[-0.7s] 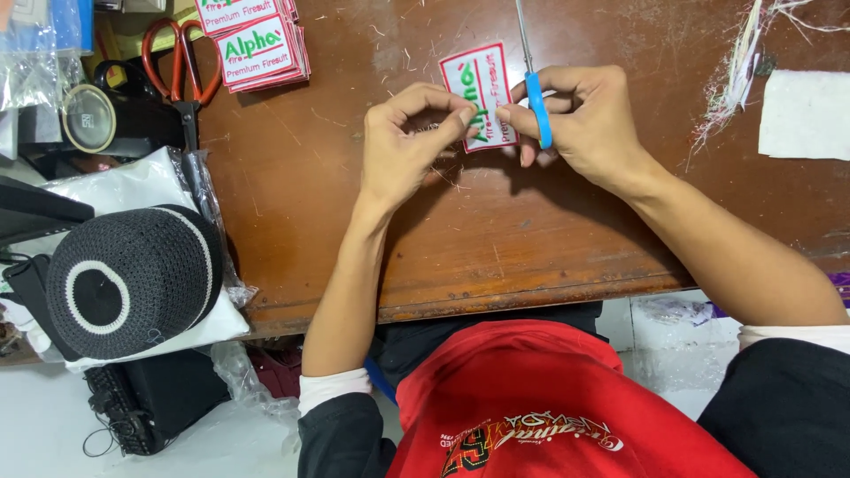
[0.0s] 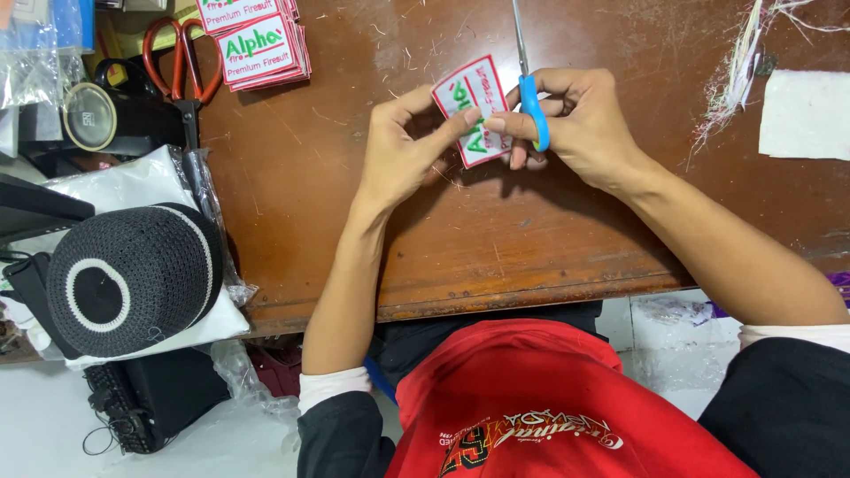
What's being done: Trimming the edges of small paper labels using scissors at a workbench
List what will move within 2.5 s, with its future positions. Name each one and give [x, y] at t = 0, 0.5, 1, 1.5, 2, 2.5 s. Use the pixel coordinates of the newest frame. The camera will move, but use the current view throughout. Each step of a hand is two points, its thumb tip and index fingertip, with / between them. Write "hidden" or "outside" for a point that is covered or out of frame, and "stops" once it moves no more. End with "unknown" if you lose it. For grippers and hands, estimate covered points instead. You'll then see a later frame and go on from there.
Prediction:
red-bordered white Alpha label: [474, 110] [449, 93] [462, 92] [476, 67] [474, 71] [473, 75]
blue-handled scissors: [527, 84] [500, 139] [500, 134] [497, 128] stops
left hand: [474, 115]/[477, 92] [452, 93]/[442, 73] [453, 94]/[453, 79] [458, 91]/[458, 80] [456, 92]/[452, 68] [454, 94]/[451, 70]
right hand: [491, 122]/[504, 121] [483, 188]/[491, 187] [488, 181]/[492, 185] [486, 174]/[485, 174] [494, 174]/[491, 176] [491, 173]/[486, 172]

